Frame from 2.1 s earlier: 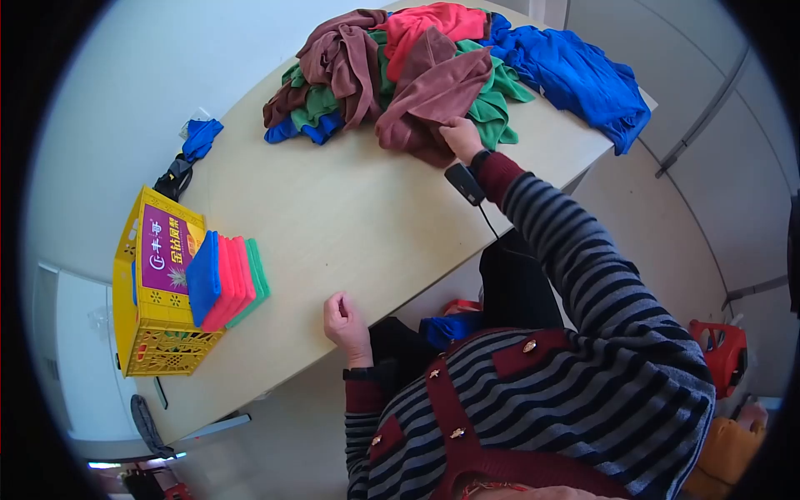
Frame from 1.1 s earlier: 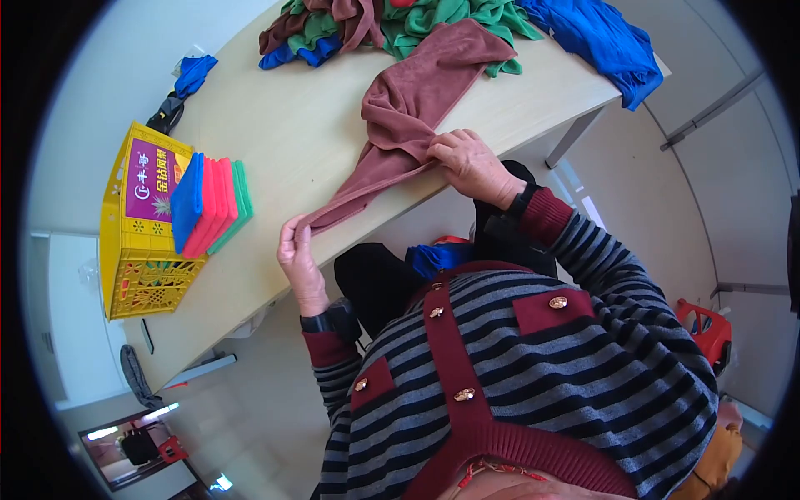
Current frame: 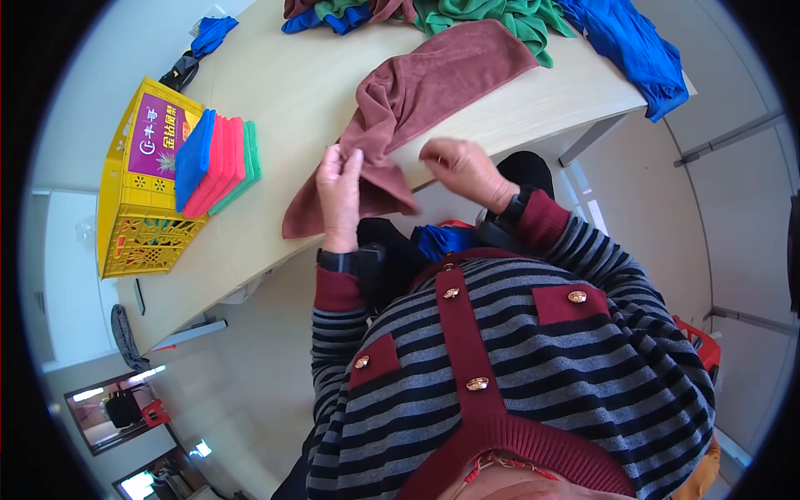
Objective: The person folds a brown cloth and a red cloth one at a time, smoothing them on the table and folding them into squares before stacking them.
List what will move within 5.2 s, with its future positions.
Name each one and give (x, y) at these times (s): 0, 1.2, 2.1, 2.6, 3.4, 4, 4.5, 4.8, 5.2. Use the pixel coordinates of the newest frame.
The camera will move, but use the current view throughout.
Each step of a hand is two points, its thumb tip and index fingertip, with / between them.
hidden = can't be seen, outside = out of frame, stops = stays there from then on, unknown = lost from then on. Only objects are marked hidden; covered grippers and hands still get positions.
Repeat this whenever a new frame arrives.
brown cloth: (398, 110) (366, 119) (386, 139) (391, 145) (379, 149) (372, 118) (352, 108) (364, 104) (373, 129)
left hand: (362, 150)/(362, 150) (219, 161)/(219, 158) (220, 209)/(218, 212) (219, 213)/(217, 222) (219, 232)/(220, 238) (196, 242)/(195, 245) (139, 244)/(140, 232) (139, 189)/(144, 179) (187, 152)/(191, 153)
right hand: (429, 171)/(423, 161) (463, 60)/(459, 60) (557, 48)/(556, 49) (508, 80)/(511, 72) (496, 89)/(492, 84) (537, 5)/(529, 8) outside outside outside

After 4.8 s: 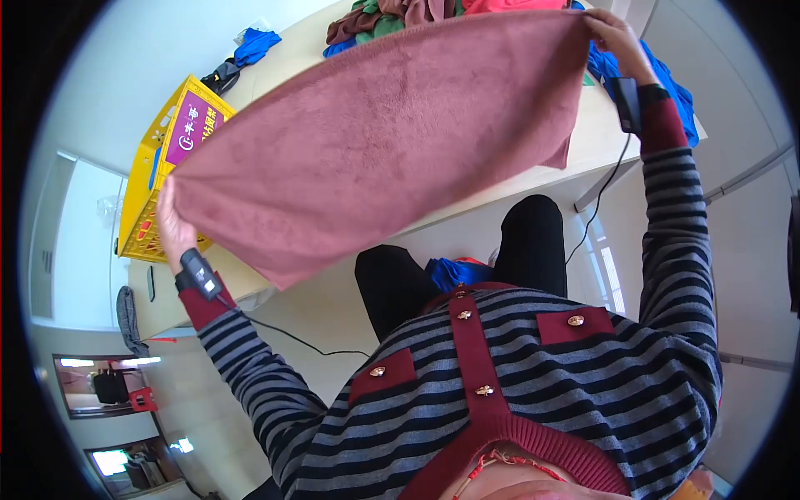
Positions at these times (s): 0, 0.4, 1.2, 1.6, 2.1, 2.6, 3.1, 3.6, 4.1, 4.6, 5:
brown cloth: (381, 135) (390, 161) (409, 186) (409, 190) (414, 172) (414, 180) (419, 174) stops
left hand: (163, 181)/(170, 173) (213, 157)/(217, 157) (391, 139)/(395, 142) (398, 148)/(402, 158) (405, 161)/(404, 159) unknown
right hand: (585, 20)/(579, 19) (531, 31)/(532, 32) (404, 144)/(404, 135) (408, 162)/(406, 147) (416, 171)/(414, 161) (457, 180)/(450, 177) (458, 181)/(452, 174) (458, 178)/(453, 172) (456, 179)/(451, 174) (456, 182)/(453, 179) (455, 187)/(452, 183)

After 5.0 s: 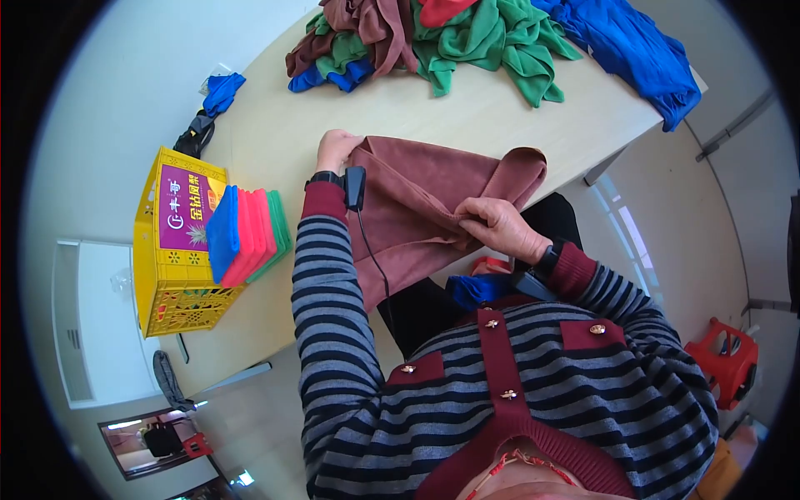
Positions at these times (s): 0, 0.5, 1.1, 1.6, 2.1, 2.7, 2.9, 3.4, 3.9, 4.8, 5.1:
brown cloth: (419, 206) (412, 212) (343, 120) (352, 144) (345, 132) (364, 209) (413, 187) (399, 205) (383, 207) (391, 193) (391, 194)
left hand: (358, 140)/(356, 145) (336, 139)/(336, 144) (142, 149)/(153, 147) (150, 160)/(158, 156) (161, 174)/(170, 169) (297, 72)/(301, 66) (367, 113)/(370, 106) (369, 289)/(360, 281) (381, 283)/(366, 273) (361, 269)/(362, 267) (370, 281)/(367, 278)
right hand: (463, 224)/(459, 220) (484, 215)/(478, 208) (520, 2)/outside outside (447, 34)/(435, 36) (464, 231)/(463, 229) (488, 210)/(488, 208) (499, 197)/(491, 184) (468, 160)/(452, 152) (480, 134)/(476, 135) unknown

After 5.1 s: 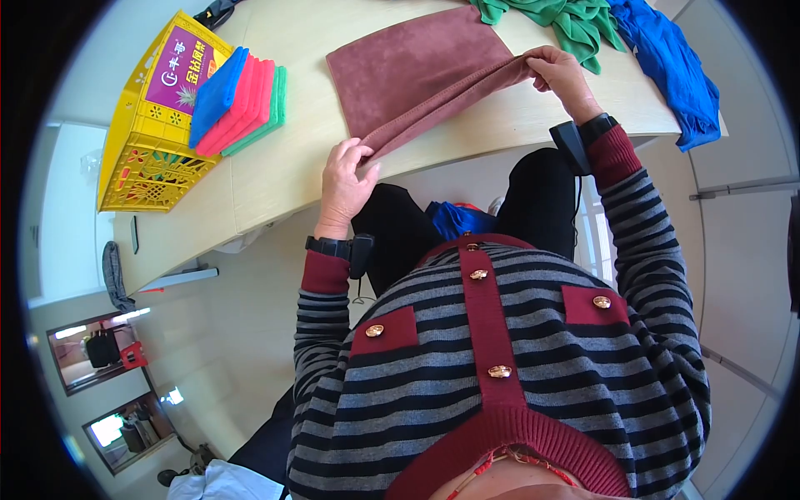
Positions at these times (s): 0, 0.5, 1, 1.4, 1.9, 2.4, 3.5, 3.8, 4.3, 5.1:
brown cloth: (422, 77) (425, 72) (425, 74) (421, 62) (390, 46) (385, 15) (414, 99) stops
left hand: (368, 160)/(367, 155) (360, 149)/(356, 146) (365, 141)/(361, 140) (338, 123)/(329, 126) (166, 52)/(162, 65) (207, 22)/(208, 22) (340, 184)/(341, 179) (380, 129)/(373, 110) (375, 137)/(355, 110) (369, 85)/(353, 65)

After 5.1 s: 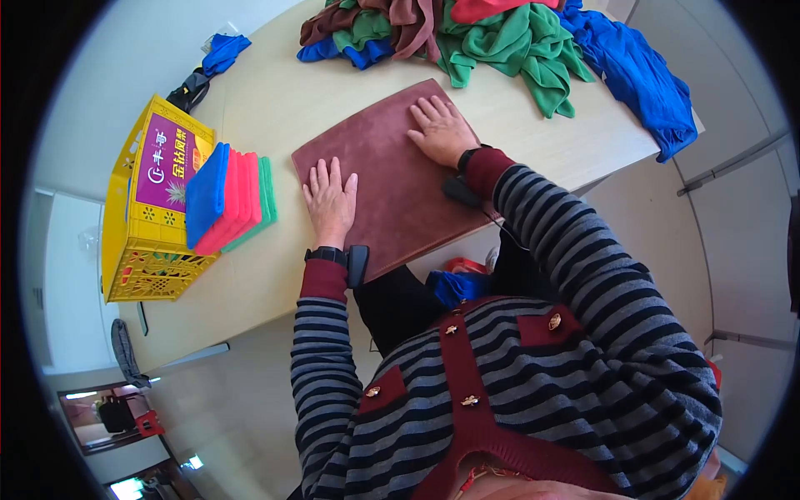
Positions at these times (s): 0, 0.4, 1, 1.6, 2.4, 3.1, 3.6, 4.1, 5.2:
brown cloth: (394, 179) (394, 179) (394, 179) (394, 179) (394, 179) (398, 213) (388, 178) (387, 181) (388, 189)
left hand: (353, 177)/(334, 157) (338, 168)/(317, 151) (336, 143)/(317, 131) unknown
right hand: (409, 134)/(413, 106) (406, 124)/(408, 96) (401, 105)/(405, 83) (435, 138)/(440, 109) (491, 203)/(486, 167) (510, 225)/(500, 215) (436, 122)/(441, 118) (463, 154)/(470, 137) (396, 218)/(400, 180)

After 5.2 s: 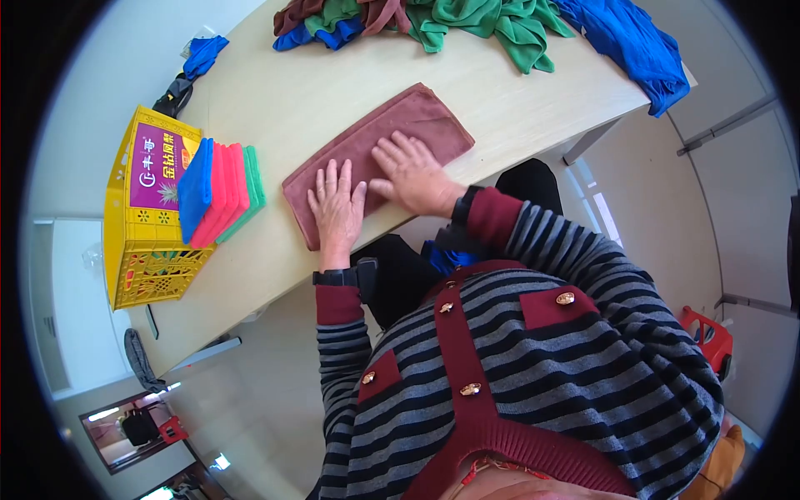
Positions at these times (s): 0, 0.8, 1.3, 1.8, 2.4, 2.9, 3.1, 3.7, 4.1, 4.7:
brown cloth: (375, 160) (375, 160) (375, 160) (375, 160) (375, 160) (375, 160) (375, 160) (372, 157) (356, 174) (387, 142)
left hand: (362, 185)/(345, 161) (315, 196)/(292, 183) (342, 185)/(327, 166) (322, 190)/(300, 177) (378, 172)/(357, 153) (320, 209)/(295, 199) (313, 215)/(291, 213) (309, 209)/(306, 203) (283, 194)/(286, 182) (397, 116)/(391, 123)
right hand: (373, 185)/(375, 148) (426, 136)/(429, 103) (353, 176)/(338, 152) (398, 130)/(386, 106) (379, 150)/(368, 127) (411, 137)/(404, 110) (429, 132)/(424, 104) (363, 167)/(358, 136) (347, 191)/(341, 158) (391, 228)/(378, 211)

